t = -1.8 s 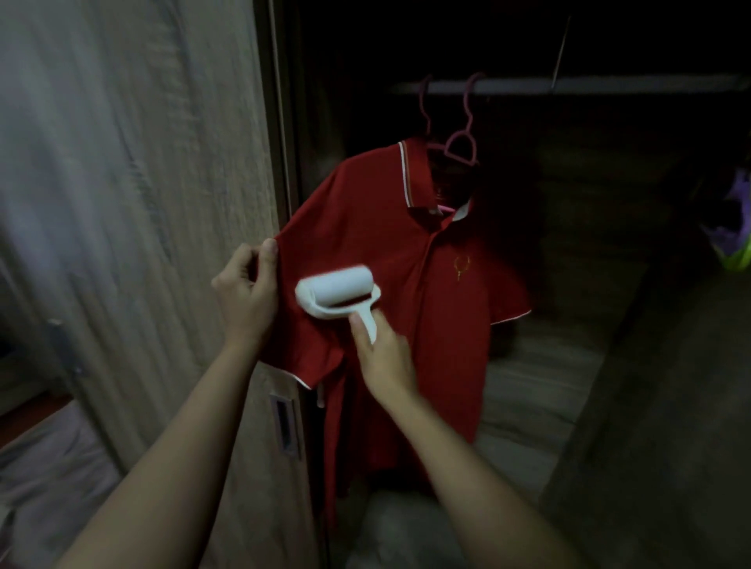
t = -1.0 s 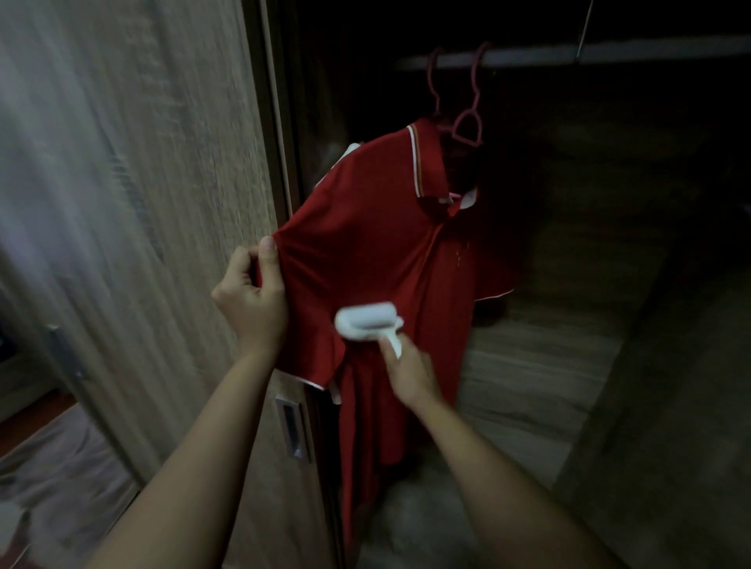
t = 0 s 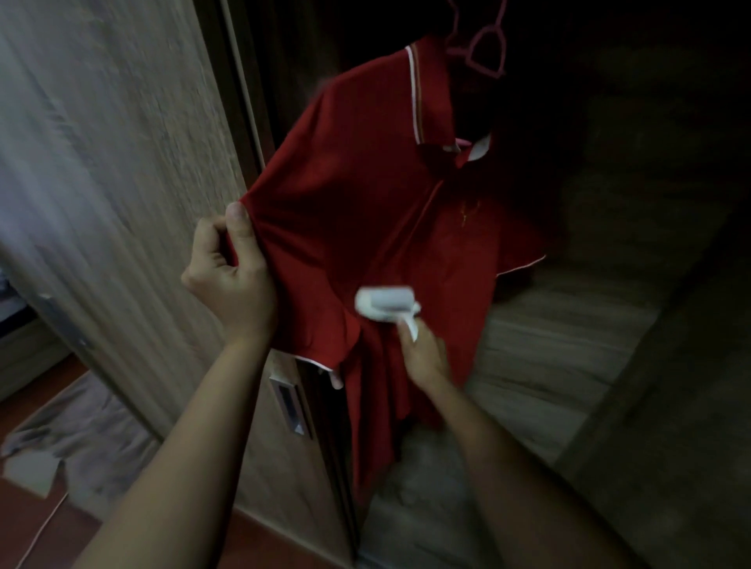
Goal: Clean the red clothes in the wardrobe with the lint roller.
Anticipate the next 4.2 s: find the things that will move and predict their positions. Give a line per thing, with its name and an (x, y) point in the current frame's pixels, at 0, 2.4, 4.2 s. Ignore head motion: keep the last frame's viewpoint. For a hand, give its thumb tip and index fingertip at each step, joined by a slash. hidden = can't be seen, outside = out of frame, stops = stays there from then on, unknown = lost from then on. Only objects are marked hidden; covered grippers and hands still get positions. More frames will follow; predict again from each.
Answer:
white lint roller: (388, 305) (393, 371) (375, 345)
red polo shirt on pink hanger: (381, 241) (363, 232) (344, 234)
left hand: (229, 208)/(246, 235) (248, 206)/(250, 235) outside/(157, 48)
right hand: (404, 319)/(403, 323) (397, 384)/(392, 384) (391, 362)/(392, 362)

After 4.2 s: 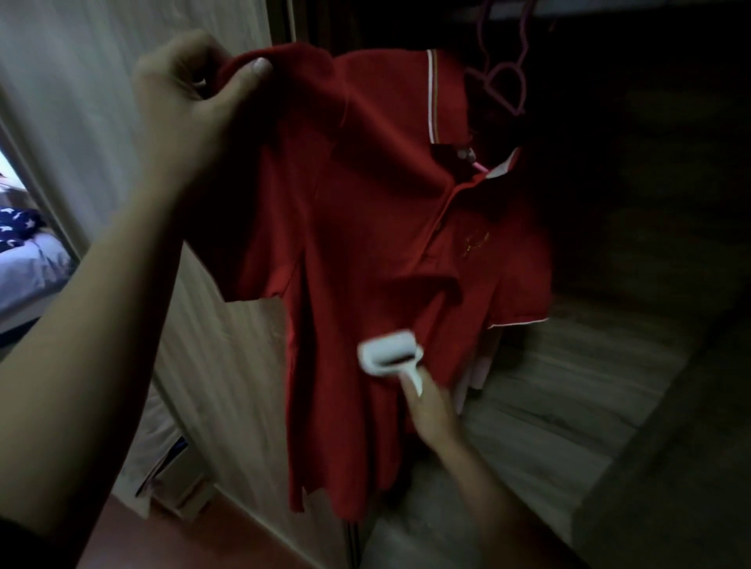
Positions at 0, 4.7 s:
white lint roller: (391, 354) (372, 447)
red polo shirt on pink hanger: (370, 241) (361, 257)
left hand: (271, 45)/(241, 87) (292, 112)/(262, 146)
right hand: (405, 371)/(406, 373) (390, 461)/(391, 461)

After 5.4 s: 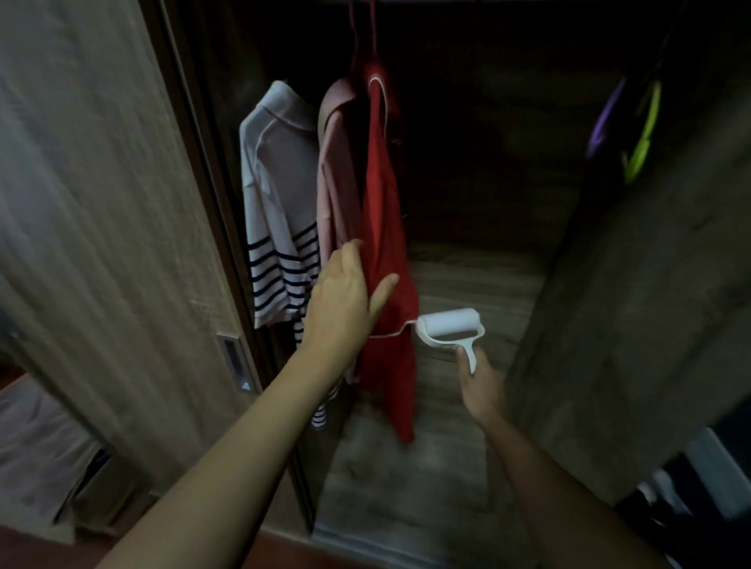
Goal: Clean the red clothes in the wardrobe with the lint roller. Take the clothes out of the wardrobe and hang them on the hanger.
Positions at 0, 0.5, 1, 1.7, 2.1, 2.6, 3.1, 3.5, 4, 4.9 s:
white lint roller: (451, 330) (549, 507) hidden hidden hidden hidden hidden hidden hidden hidden
left hand: (392, 274)/(362, 254) (451, 448)/(447, 409) outside unknown
right hand: (460, 346)/(462, 346) (562, 533)/(561, 529) unknown

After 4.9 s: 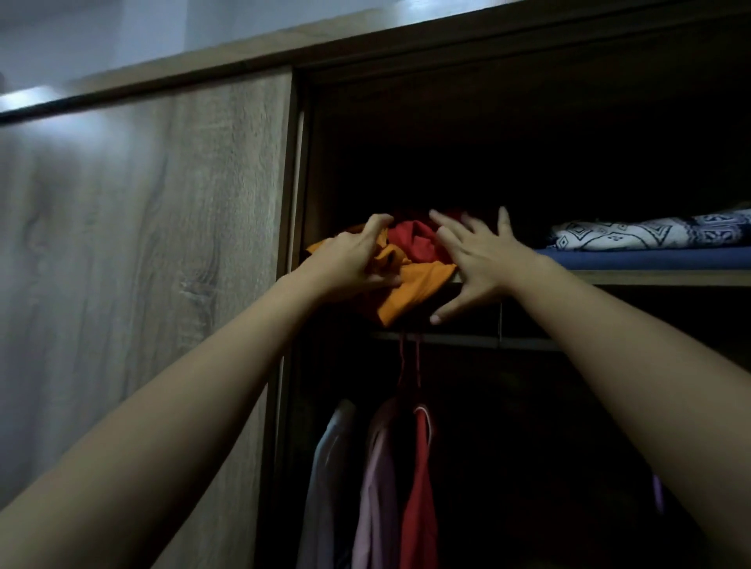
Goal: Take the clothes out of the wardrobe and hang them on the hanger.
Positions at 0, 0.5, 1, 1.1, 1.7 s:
orange T-shirt: (399, 276) (391, 271) (393, 272) (390, 272) (356, 281)
left hand: (395, 274)/(390, 231) (413, 295)/(392, 246) (385, 291)/(394, 250) (387, 286)/(403, 246) (329, 290)/(353, 273)
right hand: (434, 319)/(428, 232) (441, 320)/(440, 236) (451, 329)/(443, 238) stops

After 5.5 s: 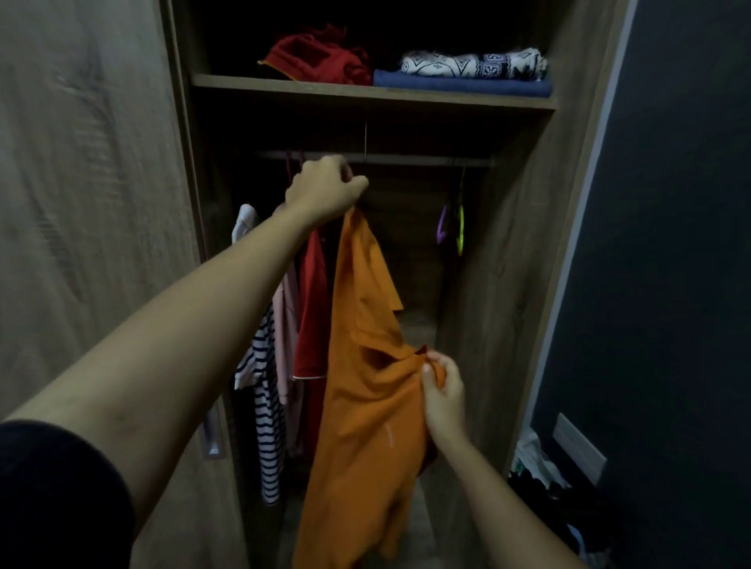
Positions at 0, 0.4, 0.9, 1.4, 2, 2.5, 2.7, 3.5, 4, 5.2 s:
orange T-shirt: (366, 411) (415, 436) (414, 448) (393, 439) (424, 437) (476, 404) (480, 381) (452, 389) (443, 382) (479, 425)
purple plastic hanger: (442, 225) (442, 225) (442, 225) (442, 225) (442, 225) (442, 225) (442, 225) (395, 262) (384, 337) (430, 315)
left hand: (362, 178)/(353, 179) (379, 317)/(380, 317) (386, 322)/(393, 312) (322, 319)/(345, 327) (346, 342)/(362, 312) (418, 245)/(413, 238) (443, 205)/(424, 202) (397, 295)/(400, 314) (348, 387)/(345, 403) (363, 424)/(361, 412)
right hand: (423, 366)/(423, 356) (406, 287)/(393, 281) (445, 298)/(432, 296) (477, 331)/(470, 332) (494, 325)/(473, 316) (477, 301)/(468, 306) (477, 297)/(464, 295) (474, 313)/(460, 293) (459, 295)/(446, 271) (483, 291)/(476, 282)

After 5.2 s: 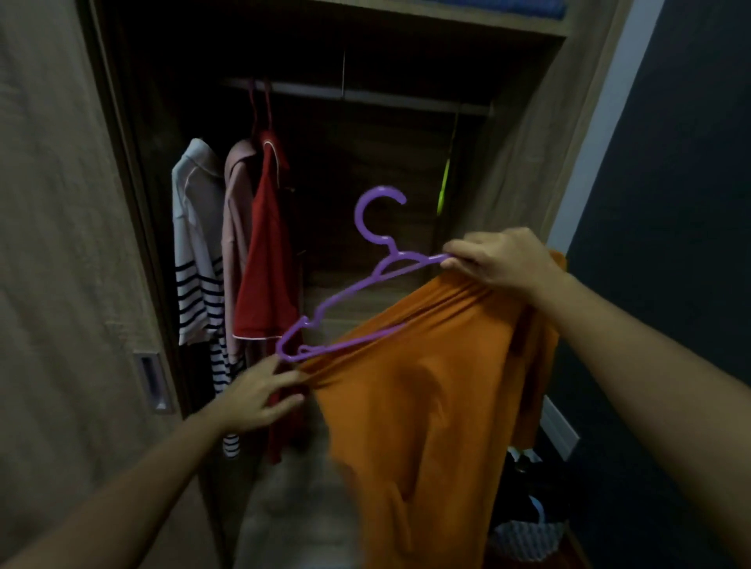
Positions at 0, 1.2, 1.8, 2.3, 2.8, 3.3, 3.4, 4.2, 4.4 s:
red polo shirt on pink hanger: (269, 276) (269, 276) (269, 276) (269, 276) (269, 276) (281, 273) (288, 271) (292, 256) (290, 256)
orange T-shirt: (428, 405) (358, 399) (338, 389) (320, 389) (340, 342) (358, 276) (359, 269) (379, 260) (373, 257)
purple plastic hanger: (387, 279) (359, 255) (363, 243) (356, 240) (364, 187) (370, 156) (372, 145) (367, 120) (366, 116)
left hand: (306, 393)/(309, 380) (267, 280)/(266, 286) (278, 267)/(277, 260) (292, 259)/(272, 274) (298, 181)/(280, 178) (299, 182)/(300, 162) (297, 180)/(298, 156) (294, 179)/(295, 147) (305, 178)/(292, 159)
right hand: (446, 255)/(444, 245) (453, 275)/(441, 281) (447, 264)/(435, 282) (363, 255)/(372, 237) (328, 217)/(369, 191) (367, 196)/(382, 159) (370, 184)/(381, 150) (364, 143)/(358, 146) (354, 143)/(361, 146)

